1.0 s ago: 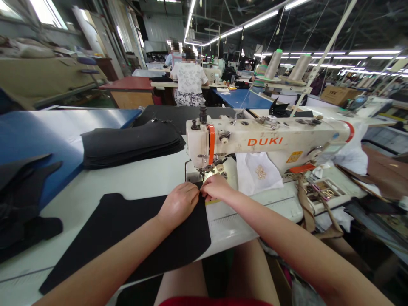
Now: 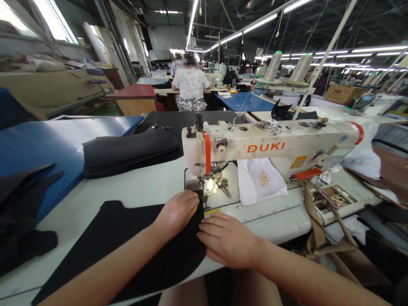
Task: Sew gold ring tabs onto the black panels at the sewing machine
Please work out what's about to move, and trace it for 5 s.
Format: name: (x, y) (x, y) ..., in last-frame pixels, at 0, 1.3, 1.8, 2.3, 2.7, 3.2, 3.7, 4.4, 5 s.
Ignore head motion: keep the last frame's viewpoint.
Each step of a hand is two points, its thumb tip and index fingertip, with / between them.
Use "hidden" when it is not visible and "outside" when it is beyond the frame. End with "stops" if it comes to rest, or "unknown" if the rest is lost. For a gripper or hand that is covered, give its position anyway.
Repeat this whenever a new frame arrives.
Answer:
black fabric panel: (131, 247) (133, 246) (131, 247) (130, 246) (130, 247) (131, 247) (132, 244) (144, 226) (146, 226)
black tab with gold ring: (200, 200) (201, 200) (200, 200) (200, 198) (200, 197) (200, 198) (200, 197) (202, 185) (203, 185)
left hand: (199, 202)/(198, 209) (200, 204)/(201, 207) (200, 204)/(201, 208) (200, 204)/(202, 206) (200, 205)/(201, 207) (196, 206)/(202, 205) (195, 208)/(202, 201) (200, 193)/(204, 190) (200, 193)/(204, 189)
right hand: (202, 251)/(198, 237) (203, 227)/(198, 225) (204, 228)/(197, 225) (204, 225)/(198, 221) (202, 217)/(200, 214) (202, 216)/(200, 213) (202, 212)/(201, 212) (207, 197)/(205, 197) (206, 196)/(204, 196)

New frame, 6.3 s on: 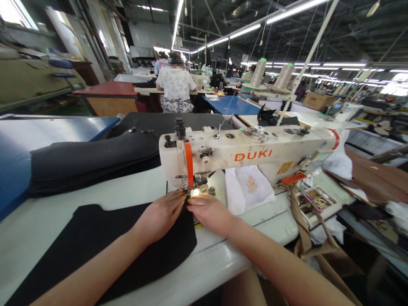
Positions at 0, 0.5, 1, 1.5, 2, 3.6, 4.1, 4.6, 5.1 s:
black fabric panel: (112, 252) (106, 254) (105, 255) outside outside (81, 161) (84, 156) stops
black tab with gold ring: (187, 196) (187, 198) (187, 198) (180, 222) (175, 230) (140, 135) stops
left hand: (184, 206)/(189, 199) (183, 205)/(189, 198) (182, 202)/(188, 198) (166, 242)/(177, 229) outside/(155, 275) (109, 174)/(72, 159) outside unknown
right hand: (190, 213)/(188, 214) (190, 213)/(187, 214) (191, 213)/(185, 212) (180, 255)/(171, 250) (185, 257)/(170, 249) unknown

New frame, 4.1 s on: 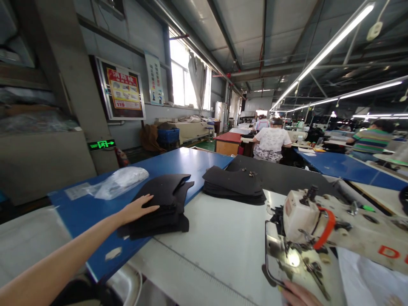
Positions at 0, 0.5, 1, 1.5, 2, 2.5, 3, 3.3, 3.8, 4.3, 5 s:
black fabric panel: (156, 192) (156, 195) (209, 264) (220, 266) (229, 264) (233, 262) (236, 267) stops
small black tab strip: hidden hidden hidden hidden hidden (317, 240) (312, 291) (295, 288) (294, 293) (325, 302) (337, 305)
small gold ring: hidden hidden hidden hidden hidden hidden hidden hidden (385, 290) (372, 302) (344, 305)
left hand: (159, 203)/(154, 196) (157, 205)/(166, 197) (272, 288)/(279, 290) (271, 288)/(278, 265) (278, 287)/(282, 262) (278, 288)/(282, 263) (314, 304)/(314, 305) (299, 293)/(292, 295) (297, 296)/(293, 300) (317, 301)/(321, 303) outside

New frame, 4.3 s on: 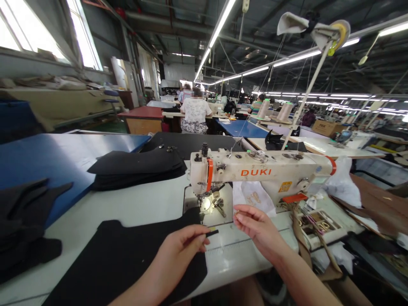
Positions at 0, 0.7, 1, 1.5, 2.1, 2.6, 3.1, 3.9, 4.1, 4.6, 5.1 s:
small black tab strip: (212, 232) (215, 230) (215, 233) (207, 247) (193, 255) (190, 260) (193, 258) (196, 248) (197, 247) (198, 249) (196, 254)
small gold ring: (235, 213) (220, 227) (218, 229) (208, 247) (199, 253) (197, 257) (190, 257) (194, 248) (194, 247) (194, 249) (192, 253)
left hand: (205, 237)/(211, 234) (214, 235)/(212, 237) (215, 235)/(210, 240) (210, 244)/(205, 249) (201, 252)/(199, 252) (200, 259)/(196, 258) (193, 261)/(188, 265) (198, 256)/(191, 252) (197, 253)/(191, 250) (193, 255)/(192, 252) (191, 256)/(191, 255)
right hand: (238, 216)/(235, 210) (223, 228)/(221, 228) (223, 238)/(219, 234) (210, 245)/(212, 247) (198, 253)/(202, 253) (198, 256)/(202, 256) (200, 262)/(196, 267) (201, 252)/(200, 258) (201, 252)/(202, 250) (200, 253)/(198, 254) (203, 254)/(199, 261)

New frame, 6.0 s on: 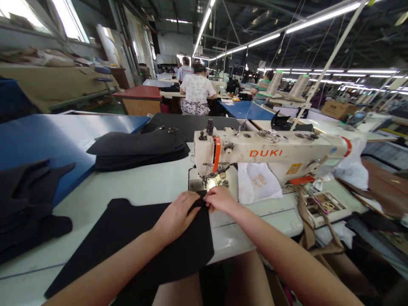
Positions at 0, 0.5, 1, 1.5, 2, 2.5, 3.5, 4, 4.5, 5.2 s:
black fabric panel: (136, 241) (138, 241) (140, 242) (141, 239) (140, 239) (141, 239) (142, 239) (141, 240) (145, 231) (152, 214)
small black tab strip: (204, 199) (205, 199) (205, 199) (205, 198) (205, 199) (206, 198) (207, 199) (206, 200) (205, 195) (207, 185)
left hand: (199, 206)/(202, 199) (202, 202)/(203, 207) (202, 201)/(203, 207) (203, 202)/(201, 210) (204, 204)/(201, 209) (204, 203)/(203, 208) (204, 205)/(205, 206) (200, 210)/(206, 202) (200, 205)/(206, 197) (202, 194)/(207, 187)
right hand: (205, 201)/(205, 204) (205, 201)/(205, 204) (210, 218)/(206, 216) (208, 241)/(202, 232) (208, 230)/(202, 227) (209, 229)/(203, 226) (208, 217)/(204, 212) (207, 213)/(205, 212) (207, 206)/(207, 206) (209, 196)/(208, 197)

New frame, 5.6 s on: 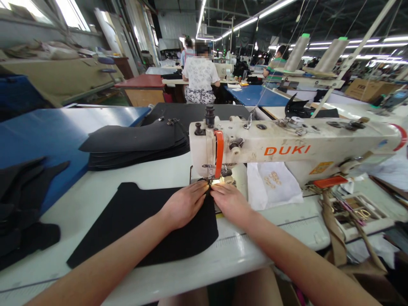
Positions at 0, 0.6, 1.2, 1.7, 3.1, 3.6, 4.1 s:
black fabric panel: (147, 224) (143, 226) (144, 223) (146, 223) (116, 139) (119, 141) (119, 141)
black fabric panel: (14, 185) (14, 185) (14, 185) (14, 185) (14, 185) outside outside
left hand: (205, 196)/(211, 188) (204, 196)/(210, 188) (205, 192)/(209, 185) (207, 191)/(211, 186) (138, 145)/(134, 136) (19, 195)/outside outside
right hand: (213, 198)/(211, 198) (212, 201)/(209, 203) (211, 199)/(210, 201) (213, 200)/(209, 199) (210, 225)/(201, 222) unknown

